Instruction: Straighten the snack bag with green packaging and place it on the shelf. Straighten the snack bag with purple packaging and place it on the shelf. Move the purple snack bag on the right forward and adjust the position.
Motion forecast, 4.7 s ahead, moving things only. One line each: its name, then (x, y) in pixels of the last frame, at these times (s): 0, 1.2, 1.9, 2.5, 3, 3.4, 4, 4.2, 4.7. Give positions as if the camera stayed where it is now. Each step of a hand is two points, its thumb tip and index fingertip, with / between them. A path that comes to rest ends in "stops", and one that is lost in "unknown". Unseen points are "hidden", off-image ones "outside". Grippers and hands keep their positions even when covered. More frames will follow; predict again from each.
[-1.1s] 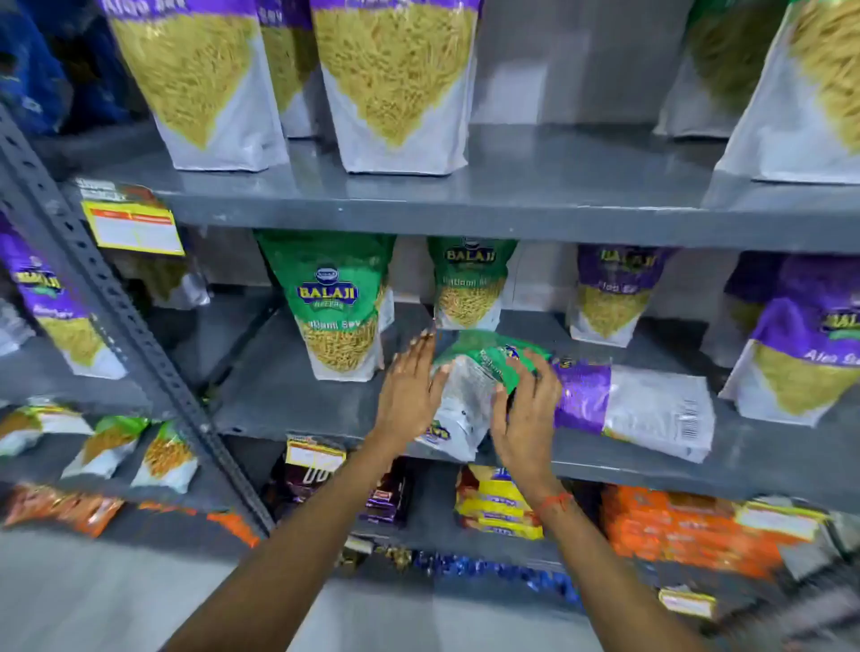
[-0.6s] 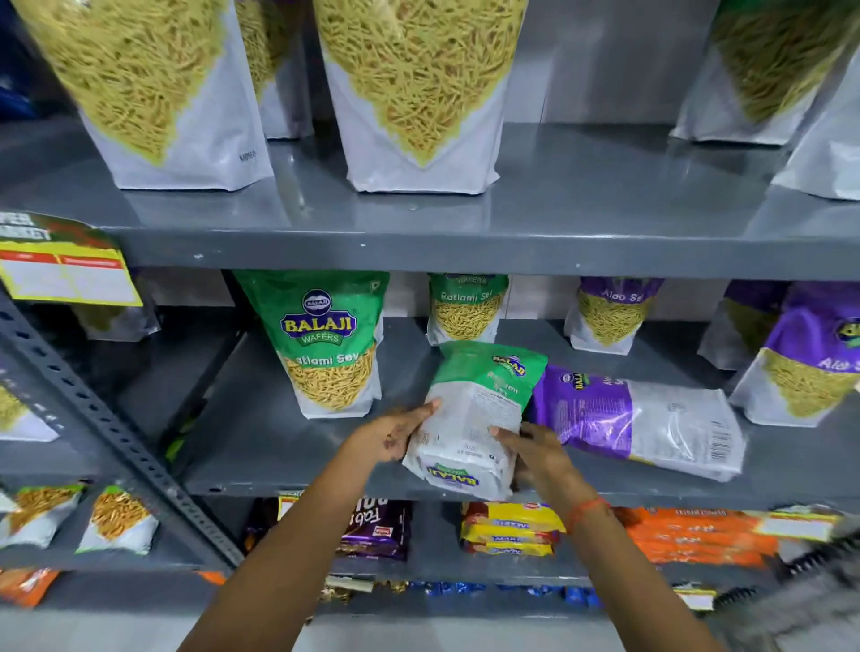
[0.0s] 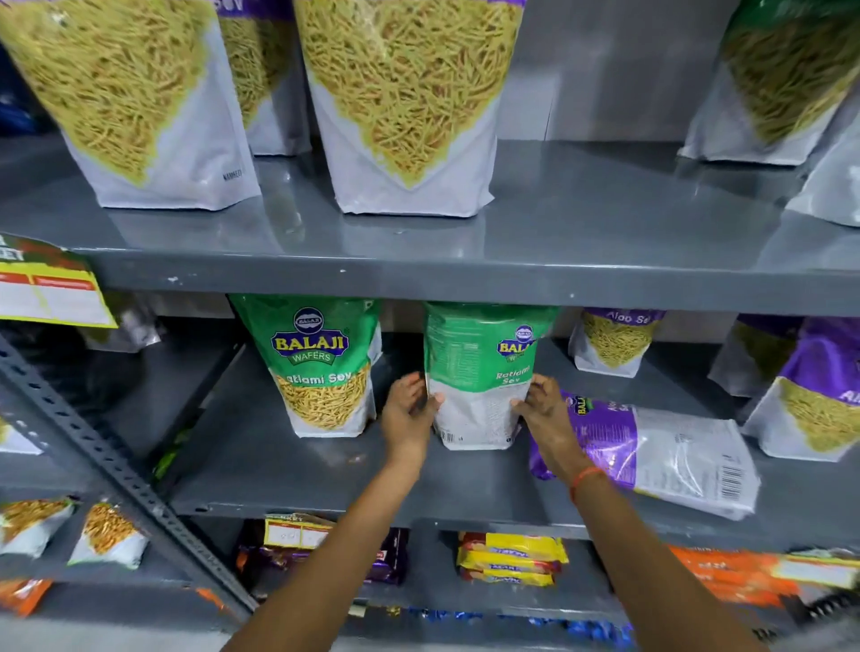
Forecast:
purple Balaji Aloo Sev bag: (645, 453) (645, 453) (618, 451) (659, 383) (682, 379) (689, 381) (683, 371) stops
purple Balaji Aloo Sev bag: (816, 390) (816, 390) (816, 390) (816, 390) (816, 390) (816, 390) (816, 390) (816, 390) (844, 402)
left hand: (438, 405)/(427, 382) (419, 376)/(408, 354) (633, 467)/(661, 507) (646, 387)/(653, 385) (729, 440)/(673, 416) (648, 396)/(644, 401) (670, 394)/(628, 360) (805, 417)/(764, 370) (837, 502)/(795, 466)
right hand: (516, 411)/(521, 386) (494, 409)/(518, 373) (651, 412)/(645, 417) (718, 383)/(708, 381) (708, 435)/(702, 434) (696, 436)/(724, 413) (735, 414)/(761, 386) (838, 409)/outside outside

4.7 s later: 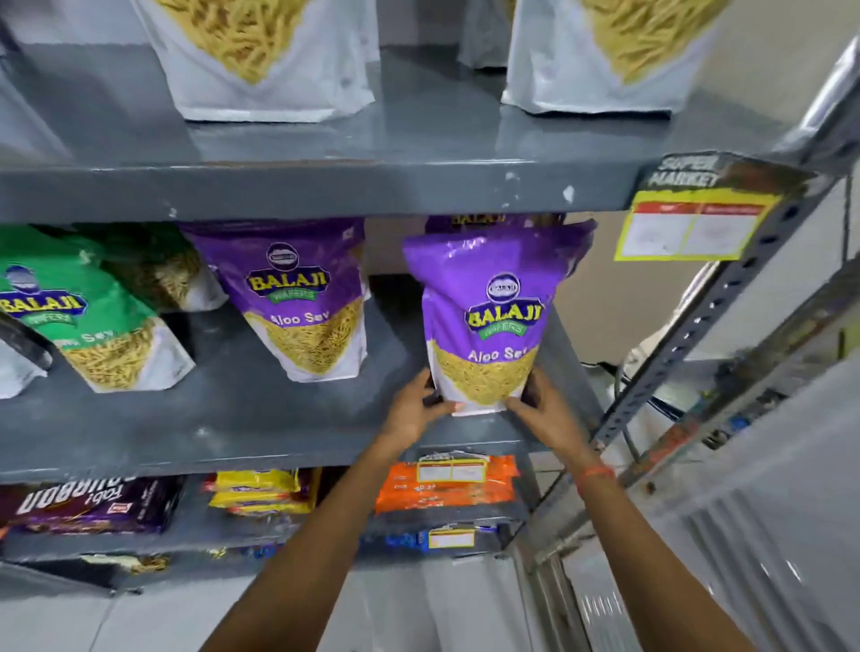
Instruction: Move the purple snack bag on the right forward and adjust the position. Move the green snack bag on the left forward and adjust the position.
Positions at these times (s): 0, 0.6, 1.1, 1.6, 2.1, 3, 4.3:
green Balaji Ratlami Sev bag: (87, 316) (87, 316) (87, 316) (87, 316) (87, 316) (114, 318) (21, 373)
purple Balaji Aloo Sev bag: (296, 296) (296, 296) (296, 296) (324, 309) (335, 351) (405, 359) (405, 359)
purple Balaji Aloo Sev bag: (492, 317) (506, 337) (521, 347) stops
left hand: (459, 410)/(445, 382) (471, 429)/(456, 393) (457, 407)/(410, 354) (303, 382)/(290, 341) (289, 442)/(277, 395) (89, 399)/(101, 365) outside
right hand: (501, 401)/(508, 371) (508, 430)/(522, 390) (517, 413)/(567, 378) (329, 379)/(352, 335) (333, 442)/(344, 400) (132, 395)/(165, 350) outside

